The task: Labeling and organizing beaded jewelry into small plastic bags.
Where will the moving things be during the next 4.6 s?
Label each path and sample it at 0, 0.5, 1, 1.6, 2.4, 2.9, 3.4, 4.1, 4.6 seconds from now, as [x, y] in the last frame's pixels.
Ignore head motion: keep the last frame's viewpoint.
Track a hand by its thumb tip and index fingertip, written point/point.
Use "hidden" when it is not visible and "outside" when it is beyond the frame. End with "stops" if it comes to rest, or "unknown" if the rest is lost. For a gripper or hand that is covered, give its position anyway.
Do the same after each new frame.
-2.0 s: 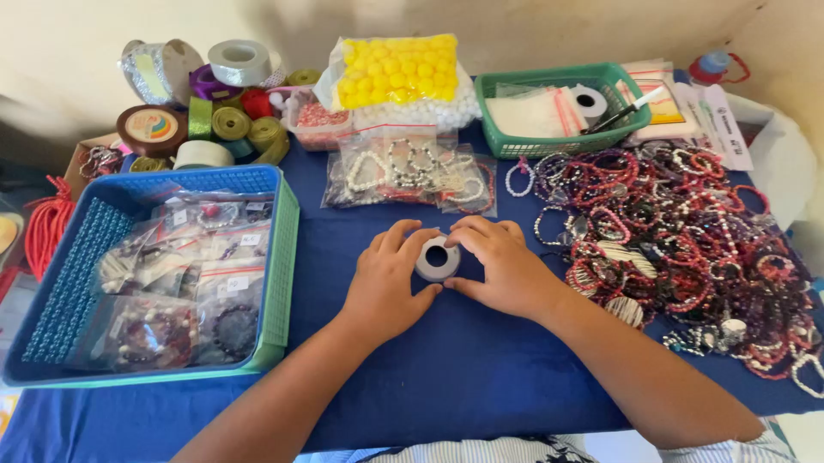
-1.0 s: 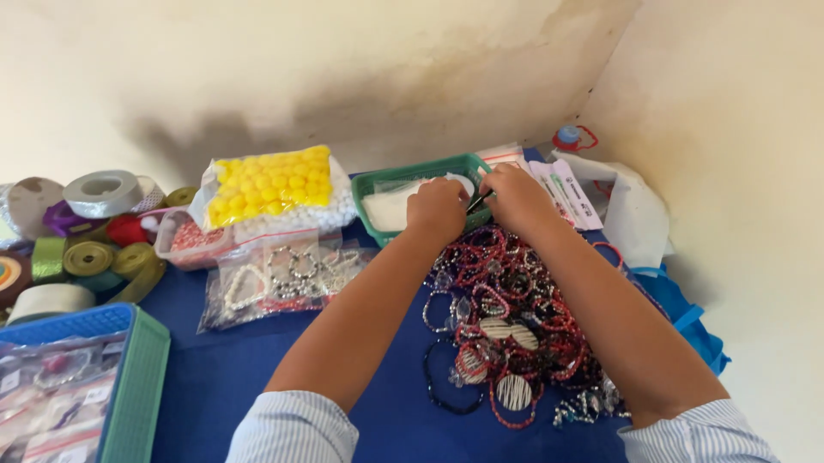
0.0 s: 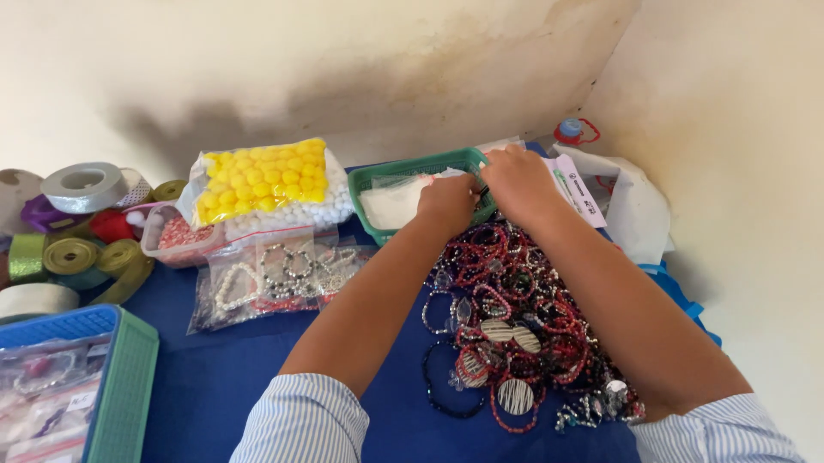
white label tape roll: [309, 364] [309, 364] [309, 364] [309, 364] [290, 373] [289, 373] [261, 358] [228, 357] [221, 367]
black marker with white end: [483, 192] [446, 200] [298, 324] [274, 403] [288, 425] stops
left hand: [474, 199]/[474, 194] [432, 207]/[436, 198] [276, 324]/[289, 314] [247, 391]/[247, 371] [275, 403]/[250, 372] [271, 388]/[259, 361] [231, 386]/[251, 360] [224, 384]/[243, 351] [235, 397]/[239, 368]
right hand: [494, 180]/[492, 177] [471, 197]/[464, 192] [331, 325]/[319, 318] [306, 407]/[294, 392] [291, 384]/[288, 343] [294, 373]/[292, 351] [296, 361]/[296, 341] [331, 348]/[328, 341] [338, 351]/[332, 345]

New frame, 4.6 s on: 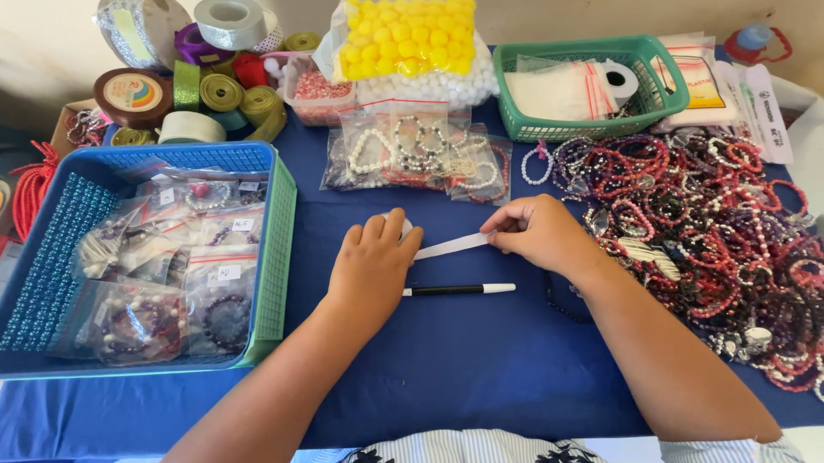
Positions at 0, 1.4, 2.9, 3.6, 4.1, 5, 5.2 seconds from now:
white label tape roll: [398, 228] [347, 250] stops
black marker with white end: [455, 289] [455, 289] [518, 246] [513, 239] [502, 226] [483, 205] [476, 243]
white marker cap: [407, 292] hidden [468, 256] [462, 251] [459, 252] [433, 231] [437, 231]
small white label sticker: [476, 239] [485, 239] [464, 223] [459, 223] [460, 224] [461, 236] [461, 236]
left hand: [403, 258]/[413, 232] [428, 258]/[427, 254] [472, 263]/[451, 267] [460, 262]/[448, 257] [448, 260]/[445, 256] [429, 239]/[429, 232] [433, 241]/[428, 239]
right hand: [491, 239]/[484, 234] [492, 241]/[490, 229] [522, 214]/[504, 243] [475, 261]/[467, 238] [468, 265]/[462, 243] [502, 234]/[478, 237] [480, 240]/[483, 220]

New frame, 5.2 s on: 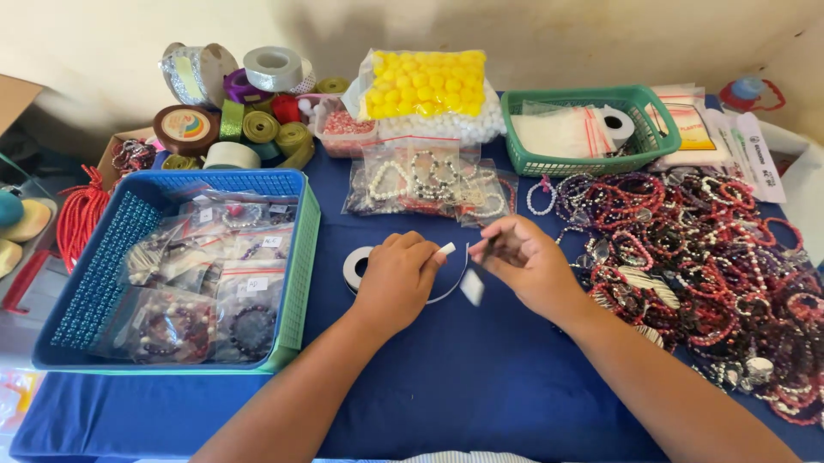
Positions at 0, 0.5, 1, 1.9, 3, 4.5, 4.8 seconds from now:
black marker with white end: [482, 261] [511, 266] [563, 214] [514, 264] [520, 243] [520, 250] [517, 250]
white marker cap: [445, 250] [467, 248] [545, 203] [540, 209] stops
small white label sticker: [467, 251] [467, 251] [469, 250] [478, 271] stops
left hand: [442, 257]/[437, 256] [459, 265]/[449, 243] [457, 279]/[455, 272] [452, 277]/[460, 272] [459, 292]/[466, 280] stops
right hand: [485, 258]/[487, 240] [477, 257]/[483, 241] [548, 213]/[557, 194] [486, 271]/[491, 256] [498, 246]/[483, 239] [488, 269]/[488, 270] [488, 269]/[487, 270]

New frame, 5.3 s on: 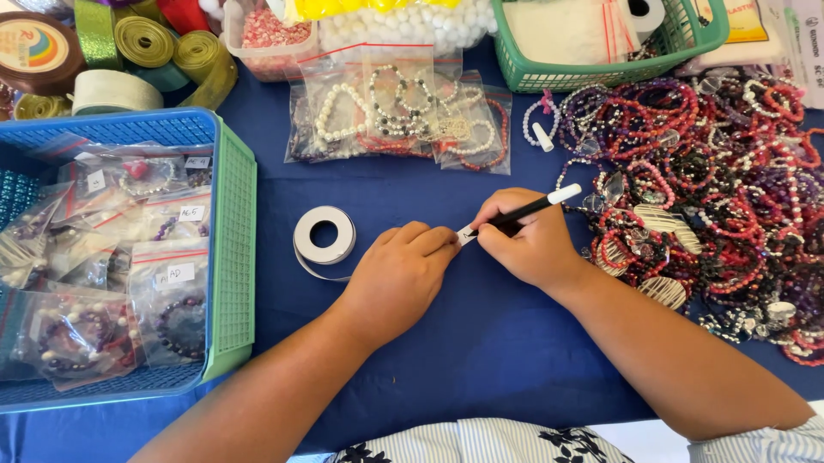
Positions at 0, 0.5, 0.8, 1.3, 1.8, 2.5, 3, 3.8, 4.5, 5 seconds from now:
black marker with white end: [524, 211] [523, 210] [524, 210] [526, 203] [525, 234] [537, 218] stops
left hand: [445, 268]/[458, 248] [445, 268]/[457, 248] [445, 268]/[458, 246] [444, 267]/[457, 245] [437, 261]/[448, 238] [458, 246]/[458, 240] [459, 241]/[462, 233] [451, 241]/[463, 228] [467, 247]/[464, 232] [462, 249]/[457, 241]
right hand: [483, 225]/[482, 227] [484, 224]/[482, 226] [483, 225]/[483, 225] [486, 220]/[485, 222] [525, 191]/[504, 167] [489, 238]/[490, 224] [474, 244]/[478, 223] [478, 233]/[485, 220] [481, 231]/[488, 214] [478, 246]/[483, 211]

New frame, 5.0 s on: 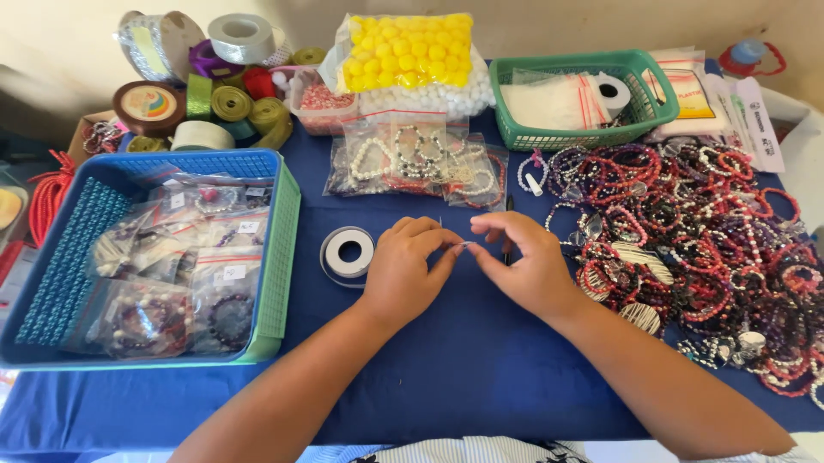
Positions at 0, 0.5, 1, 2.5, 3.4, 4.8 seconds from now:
small white label sticker: [465, 244] [469, 204] [447, 149] [472, 235] [466, 243] [464, 243]
zip bag of black and silver bead bracelets: [420, 152] [420, 152] [429, 165] [457, 263] [463, 277] [464, 278]
left hand: [458, 250]/[455, 244] [457, 224]/[456, 198] [422, 157]/[387, 132] [448, 242]/[462, 241] stops
right hand: [472, 250]/[476, 220] [482, 206]/[487, 180] [456, 151]/[466, 131] [481, 231]/[485, 211] [475, 239]/[478, 219] [478, 238]/[491, 191]

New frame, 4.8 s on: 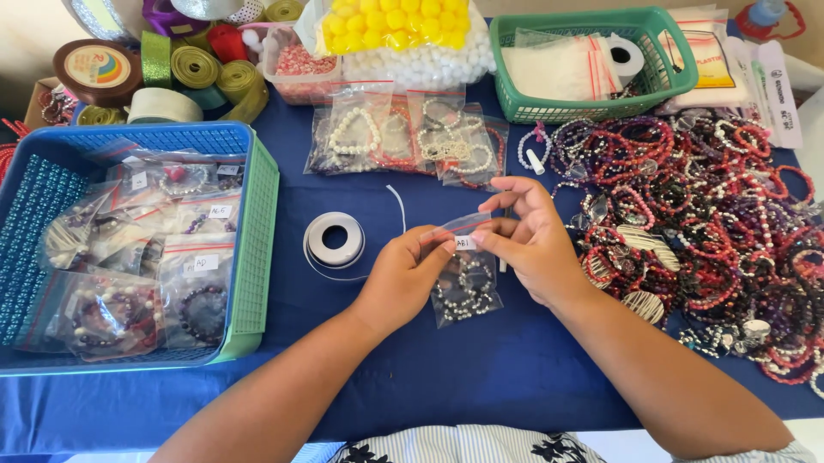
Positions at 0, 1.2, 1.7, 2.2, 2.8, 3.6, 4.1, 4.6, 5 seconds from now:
black marker with white end: [503, 231] [503, 231] [503, 231] [503, 231] [503, 231] [504, 241] [504, 251] [512, 239] [497, 241]
small white label sticker: [465, 242] [405, 189] [182, 176] hidden hidden hidden hidden hidden hidden
zip bag of black and silver bead bracelets: [463, 277] [407, 220] [229, 198] [211, 213] stops
left hand: [451, 244]/[461, 245] [377, 238]/[373, 199] [160, 242]/[87, 176] [148, 231]/[96, 181] [390, 244]/[369, 197] [404, 246]/[421, 226] [412, 250]/[437, 235] [424, 257]/[447, 244] [433, 255]/[441, 252]
right hand: [481, 237]/[496, 183] [438, 227]/[435, 209] [246, 208]/[228, 186] [274, 217]/[254, 187] [439, 235]/[428, 213] [521, 237]/[493, 217] [498, 240]/[494, 222] [477, 234]/[475, 225] [471, 244]/[475, 224]

